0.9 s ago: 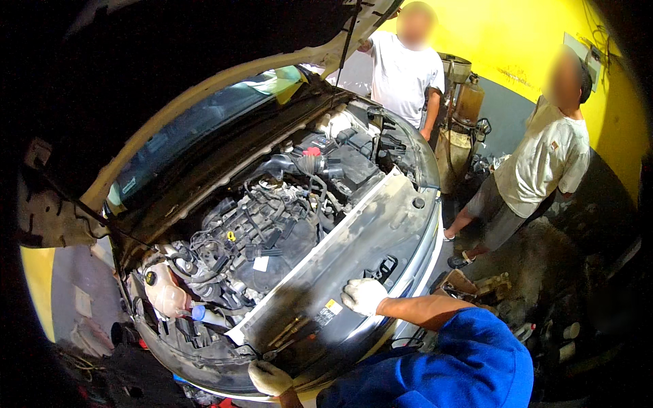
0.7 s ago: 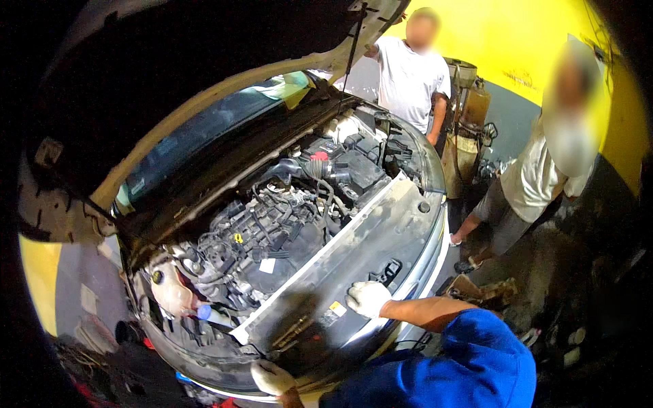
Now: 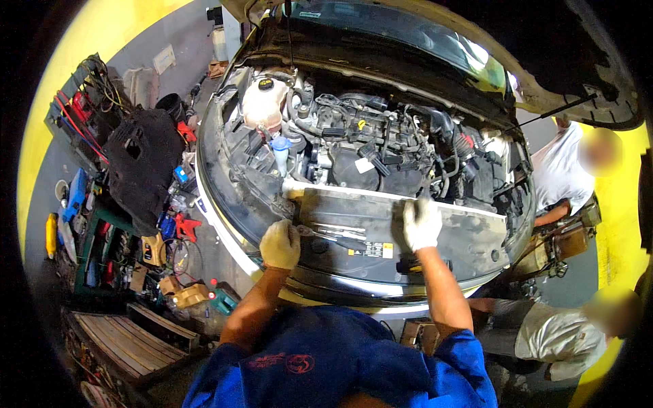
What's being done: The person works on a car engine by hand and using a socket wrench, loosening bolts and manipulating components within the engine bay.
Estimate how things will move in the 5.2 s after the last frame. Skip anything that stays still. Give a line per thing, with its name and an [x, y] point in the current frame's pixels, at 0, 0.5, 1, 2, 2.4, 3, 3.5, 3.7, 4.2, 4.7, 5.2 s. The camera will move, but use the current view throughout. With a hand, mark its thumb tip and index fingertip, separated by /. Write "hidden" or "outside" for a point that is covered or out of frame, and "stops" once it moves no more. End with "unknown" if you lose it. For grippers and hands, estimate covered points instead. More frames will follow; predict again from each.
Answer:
flexible metal pickup tool with red-black handle: hidden hidden hidden hidden hidden hidden hidden hidden hidden [124, 210] [167, 252]
left hand: [294, 228]/[289, 223] [293, 226]/[289, 222] [255, 155]/[251, 155] [239, 309]/[237, 309] [282, 395]/[282, 402] [86, 360]/[86, 366] [80, 360]/[81, 362] unknown
right hand: [408, 208]/[413, 206] [401, 197]/[408, 201] [399, 193]/[407, 199] [412, 183]/[421, 182] [395, 180]/[406, 174] [377, 184]/[393, 173] [352, 179]/[367, 168] [355, 182]/[368, 173] [367, 189]/[377, 183] [175, 212]/[180, 210] [189, 241]/[195, 245]

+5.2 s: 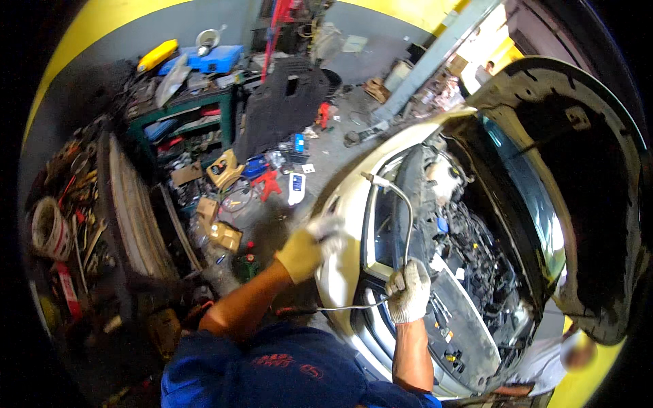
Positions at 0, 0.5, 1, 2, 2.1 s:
flexible metal pickup tool with red-black handle: [406, 260] [315, 280] [365, 258] [545, 302] [544, 296]
left hand: [342, 247]/[341, 223] [186, 228]/[190, 221] [135, 200]/[121, 188] [478, 278]/[475, 273] [479, 272]/[474, 265]
right hand: [412, 261]/[406, 264] [339, 264]/[333, 268] [353, 270]/[345, 267] [527, 330]/[528, 320] [531, 326]/[533, 316]

